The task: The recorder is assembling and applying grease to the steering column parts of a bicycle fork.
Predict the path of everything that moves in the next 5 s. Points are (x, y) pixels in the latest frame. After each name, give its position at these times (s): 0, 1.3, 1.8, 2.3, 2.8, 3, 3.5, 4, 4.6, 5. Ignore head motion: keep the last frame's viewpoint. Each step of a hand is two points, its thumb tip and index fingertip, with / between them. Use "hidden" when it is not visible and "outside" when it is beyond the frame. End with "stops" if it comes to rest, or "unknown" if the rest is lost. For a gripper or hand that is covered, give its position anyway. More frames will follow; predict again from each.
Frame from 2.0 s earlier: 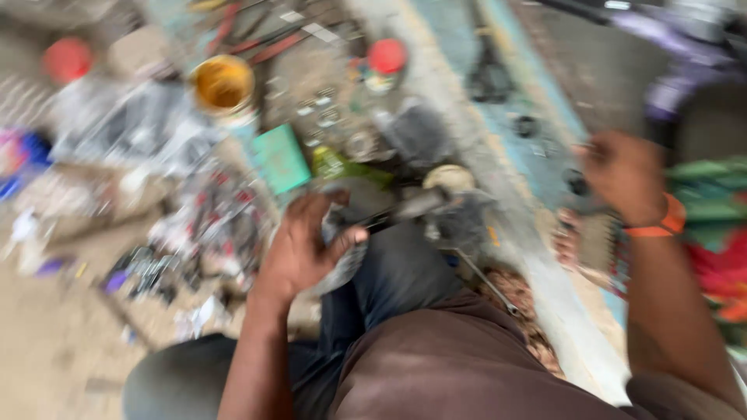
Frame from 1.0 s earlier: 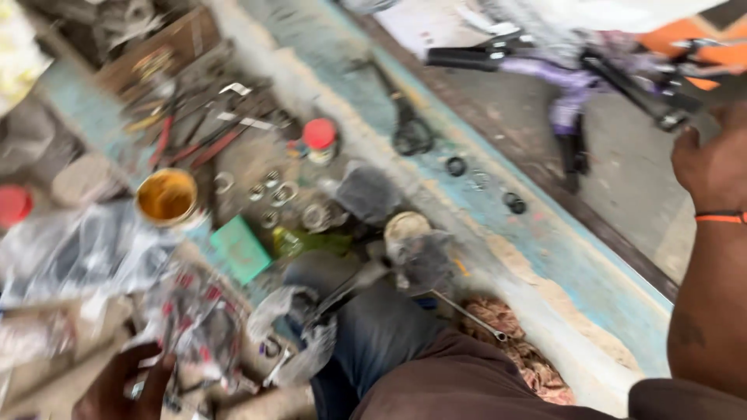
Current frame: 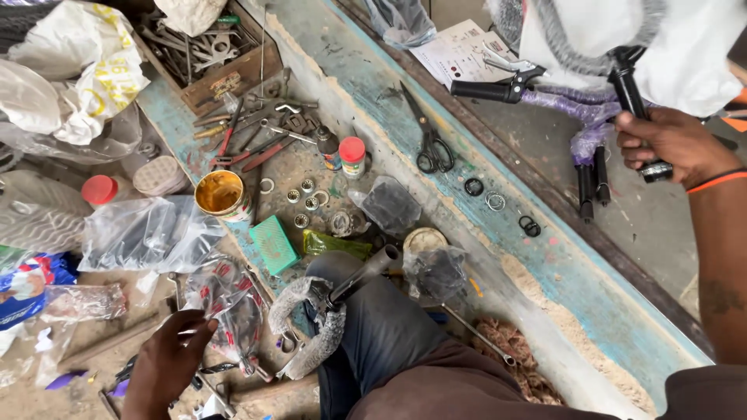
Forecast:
long bubble-wrapped bicycle fork: (619, 61) (105, 372) (136, 355) (143, 354) (142, 351) (142, 351) (140, 354) (151, 350) (152, 348) (146, 350)
stack of silver bearing and black rings: (656, 173) (236, 217) (290, 230) (304, 230) (293, 230) (294, 231) (294, 234) (295, 238) (302, 227) (297, 234)
black threaded headset race: hidden (223, 232) (264, 248) (268, 253) (266, 248) (267, 249) (261, 255) (267, 256) (256, 260) (254, 264)
left hand: (211, 324)/(200, 317) (99, 336)/(126, 327) (125, 320)/(141, 333) (136, 322)/(147, 327) (136, 318)/(148, 326) (137, 318)/(145, 326) (135, 320)/(142, 327) (145, 317)/(148, 327) (141, 322)/(141, 326) (139, 322)/(138, 325)
right hand: (620, 114)/(624, 128) (268, 205)/(247, 206) (286, 237)/(272, 220) (310, 231)/(297, 218) (304, 244)/(284, 216) (306, 208)/(276, 209) (305, 236)/(279, 221) (305, 237)/(284, 220) (320, 222)/(317, 235) (305, 226)/(292, 224)

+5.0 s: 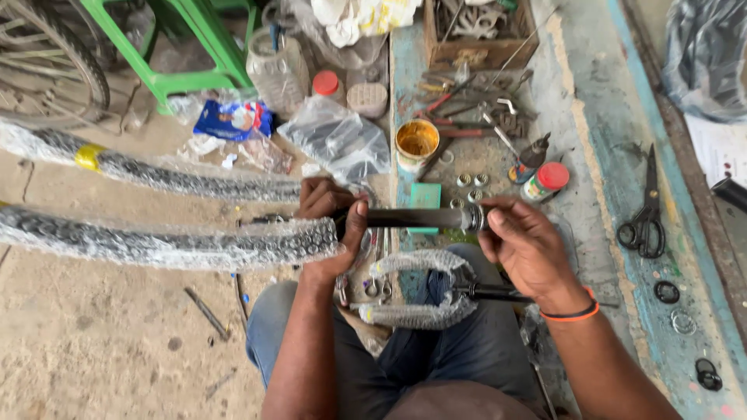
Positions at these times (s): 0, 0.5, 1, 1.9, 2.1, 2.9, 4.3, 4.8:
long bubble-wrapped bicycle fork: (336, 224) (331, 224) (329, 227) (325, 228) (326, 228) (321, 226) (333, 229) (320, 225)
stack of silver bearing and black rings: (477, 218) (472, 216) (471, 221) (469, 224) (469, 223) (466, 217) (467, 230) (513, 223)
left hand: (366, 202)/(361, 204) (359, 199)/(353, 203) (359, 204)/(351, 206) (354, 205)/(349, 207) (357, 203)/(351, 206) (350, 201)/(344, 206) (361, 207)/(352, 210) (348, 201)/(341, 207)
right hand: (498, 217)/(485, 208) (492, 225)/(479, 202) (490, 214)/(469, 209) (485, 232)/(461, 211) (487, 212)/(467, 212) (475, 228)/(468, 204) (479, 227)/(462, 215) (545, 216)/(508, 204)

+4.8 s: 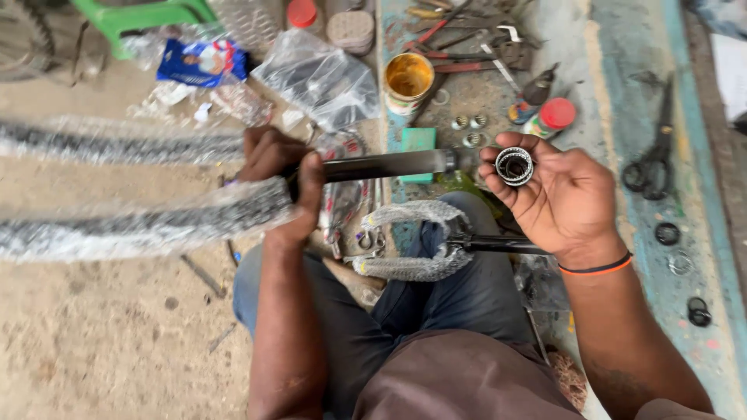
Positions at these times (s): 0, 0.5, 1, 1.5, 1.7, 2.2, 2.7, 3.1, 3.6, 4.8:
long bubble-wrapped bicycle fork: (289, 184) (245, 173) (259, 175) (263, 170) (272, 165) (327, 172) (324, 174) (318, 171) (313, 173) (307, 177)
stack of silver bearing and black rings: (514, 166) outside (709, 273) (705, 273) (707, 273) (717, 271) stops
black threaded headset race: (449, 161) (400, 144) (407, 162) (413, 156) (427, 156) (482, 164) (470, 152) (469, 135) (466, 136) (482, 149)
left hand: (319, 154)/(312, 161) (259, 144)/(272, 145) (281, 154)/(286, 163) (286, 146)/(285, 156) (300, 172)/(292, 153) (356, 147)/(351, 159) (349, 144)/(344, 153) (338, 144)/(333, 157) (332, 143)/(327, 157) (335, 147)/(328, 161)
right hand: (549, 153)/(506, 141) (704, 225)/(706, 212) (693, 275)/(701, 265) (694, 285)/(709, 264) (715, 281)/(716, 274) (529, 148)/(517, 160) (477, 148)/(471, 153) (507, 128)/(488, 122) (485, 152)/(467, 136) (494, 150)/(446, 143)

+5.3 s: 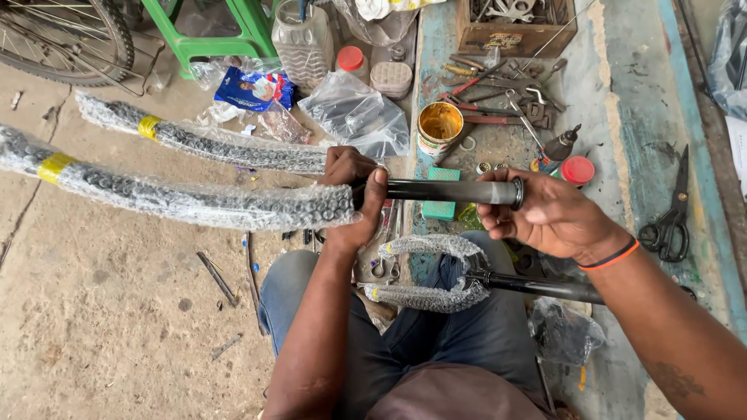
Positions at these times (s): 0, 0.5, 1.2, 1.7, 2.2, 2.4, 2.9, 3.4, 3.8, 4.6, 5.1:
long bubble-wrapped bicycle fork: (355, 192) (356, 194) (353, 194) (351, 200) (352, 199) (356, 199) (355, 199) (306, 176) (288, 173) (319, 193) (367, 189)
black threaded headset race: (517, 194) (521, 189) (519, 191) (520, 201) (521, 198) (523, 199) (525, 198) (604, 209) (697, 281) hidden hidden
left hand: (385, 171)/(377, 183) (384, 171)/(376, 182) (384, 167)/(377, 178) (386, 170)/(378, 178) (385, 172)/(378, 179) (388, 174)/(381, 180) (386, 173)/(379, 180) (329, 165)/(321, 160) (291, 152)/(307, 162) (364, 183)/(349, 173) (386, 194)/(371, 183)
right hand: (528, 199)/(483, 184) (526, 191)/(482, 181) (553, 165)/(493, 179) (554, 187)/(492, 187) (562, 184)/(492, 186) (549, 193)/(492, 189) (540, 189)/(489, 184) (628, 221)/(626, 215) outside (500, 174)/(493, 134) (464, 152)/(465, 148)

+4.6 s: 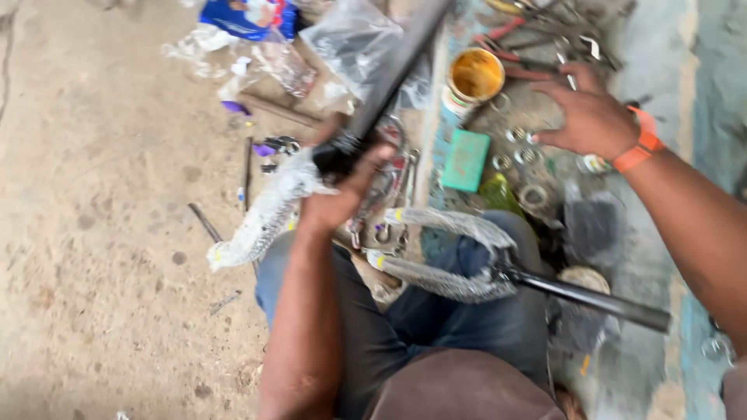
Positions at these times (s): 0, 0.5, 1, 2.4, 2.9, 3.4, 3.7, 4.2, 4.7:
long bubble-wrapped bicycle fork: (333, 160) (391, 157) (383, 149) (401, 169) (382, 166) (382, 156) (387, 144) (418, 134) (411, 135)
left hand: (390, 151)/(371, 136) (414, 165)/(397, 150) (396, 135)/(378, 125) (439, 164)/(397, 149) (436, 205)/(429, 161) (423, 183)/(431, 143) (402, 152)/(420, 127) (425, 145)/(446, 147) (416, 161)/(446, 155)
right hand: (537, 139)/(538, 89) (492, 105)/(492, 99) (488, 210)/(450, 141) (453, 199)/(416, 160) (481, 198)/(438, 124) (441, 225)/(405, 141) (432, 241)/(413, 125) (439, 218)/(410, 127) (473, 253)/(404, 147)

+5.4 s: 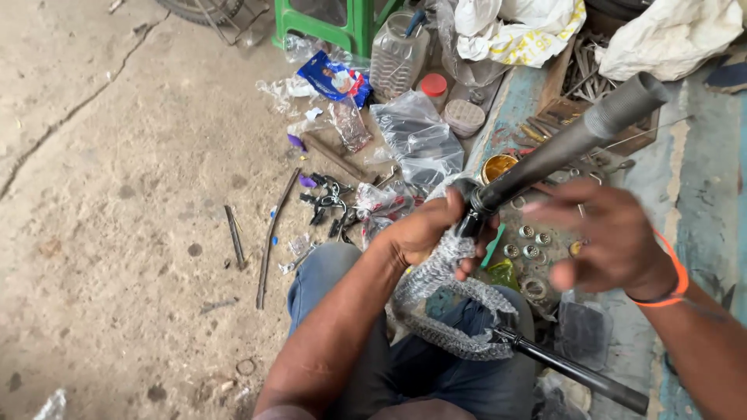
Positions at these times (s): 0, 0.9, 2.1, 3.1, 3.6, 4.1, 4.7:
long bubble-wrapped bicycle fork: (473, 207) (475, 193) (456, 196) (472, 127) (461, 138) stops
short bubble-wrapped bicycle fork: (502, 334) (502, 334) (502, 334) (502, 334) (502, 334) (503, 311) (510, 241)
left hand: (451, 188)/(490, 226) (447, 167)/(499, 203) (465, 169)/(455, 202) (454, 208)/(431, 181) (456, 247)/(439, 225) (492, 355)/(484, 311) (516, 255)/(493, 248)
right hand: (546, 275)/(529, 205) (493, 296)/(494, 202) unknown

